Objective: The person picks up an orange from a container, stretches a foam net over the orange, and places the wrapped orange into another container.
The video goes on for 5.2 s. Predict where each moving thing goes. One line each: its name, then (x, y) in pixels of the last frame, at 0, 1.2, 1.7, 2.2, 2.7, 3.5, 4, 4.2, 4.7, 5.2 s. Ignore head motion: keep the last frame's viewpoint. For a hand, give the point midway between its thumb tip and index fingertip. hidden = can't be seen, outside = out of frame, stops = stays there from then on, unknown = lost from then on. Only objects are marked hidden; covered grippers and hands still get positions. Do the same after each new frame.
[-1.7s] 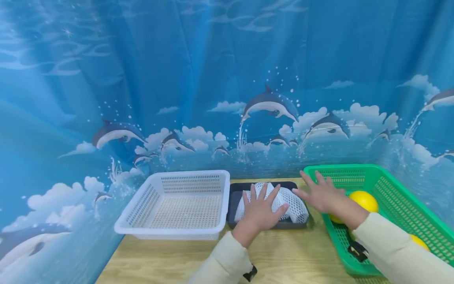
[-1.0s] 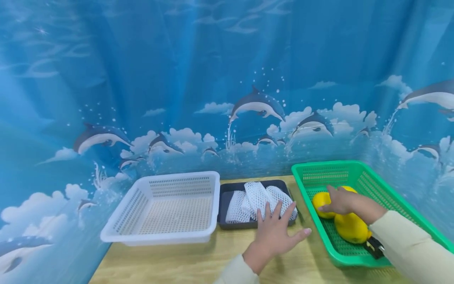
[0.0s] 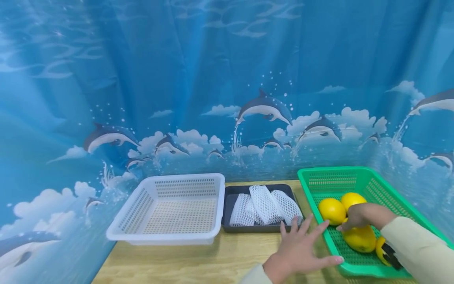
yellow-orange citrus fruit: (360, 237) (361, 235) (358, 227) (356, 219) (343, 211) (302, 222) (271, 242) (270, 244) (265, 251) (266, 259)
left hand: (335, 238) (337, 242) (337, 242) (337, 242) (329, 232) (295, 227) (270, 241) (267, 241) (261, 246) (262, 252)

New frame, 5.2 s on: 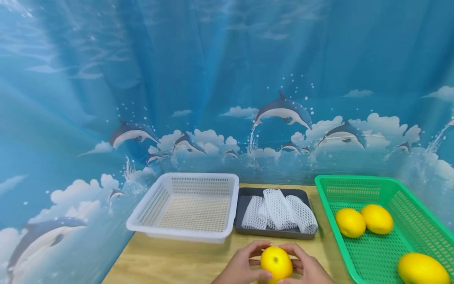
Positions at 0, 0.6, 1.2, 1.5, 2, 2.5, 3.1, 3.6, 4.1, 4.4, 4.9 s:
white foam net sleeve: (302, 214) (302, 214) (302, 214) (302, 214) (302, 214) (302, 214) (293, 209) (294, 210) (292, 207) (293, 205) (295, 203)
left hand: (272, 257) (275, 262) (274, 264) (275, 266) (275, 265) (276, 265) (277, 265) stops
right hand: (278, 259) (279, 266) (278, 266) (277, 266) (285, 236) (295, 213) (300, 215) (302, 217) (305, 216) (304, 215) (306, 211)

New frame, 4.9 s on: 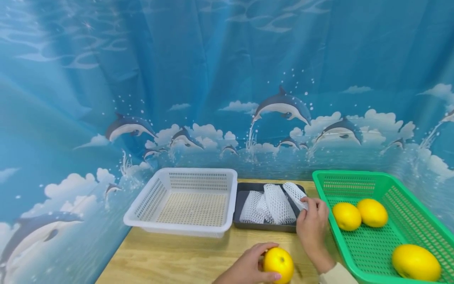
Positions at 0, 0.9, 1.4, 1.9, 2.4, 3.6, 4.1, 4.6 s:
white foam net sleeve: (297, 197) (280, 214) (280, 220) (281, 225) (274, 218) (285, 224) (280, 230) (275, 231)
left hand: (279, 260) (276, 250) (257, 217) (261, 222) (255, 219) (267, 225) stops
right hand: (305, 206) (297, 221) (297, 228) (296, 221) (305, 209) unknown

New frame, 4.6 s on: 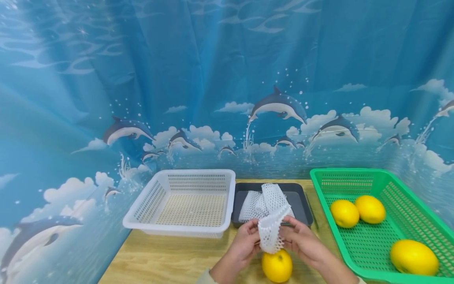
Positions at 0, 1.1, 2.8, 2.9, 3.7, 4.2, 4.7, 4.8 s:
yellow-orange citrus fruit: (277, 265) (277, 265) (277, 262) (276, 261) (275, 254) stops
white foam net sleeve: (273, 230) (275, 246) (277, 256) (276, 256) (273, 246) stops
left hand: (266, 226) (259, 241) (264, 254) (264, 252) (265, 247) (263, 246) (260, 239) (261, 237)
right hand: (278, 227) (289, 248) (289, 256) (288, 256) (282, 241) stops

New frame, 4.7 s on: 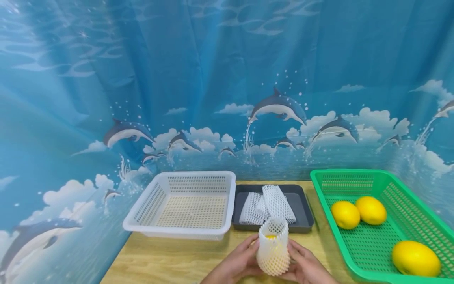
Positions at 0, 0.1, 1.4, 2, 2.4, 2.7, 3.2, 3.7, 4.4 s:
white foam net sleeve: (273, 247) (273, 247) (275, 250) (277, 255) (276, 254) (275, 255) (275, 256) stops

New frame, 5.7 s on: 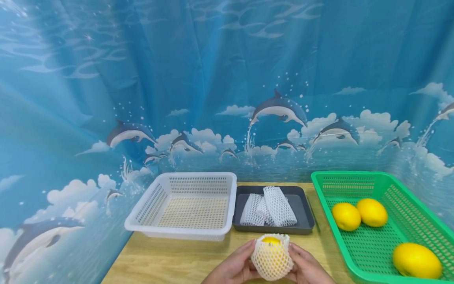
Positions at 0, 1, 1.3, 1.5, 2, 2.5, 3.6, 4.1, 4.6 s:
left hand: (260, 242) (260, 240) (259, 240) (261, 244) (262, 248) (256, 236) (266, 244) (269, 248) (265, 249)

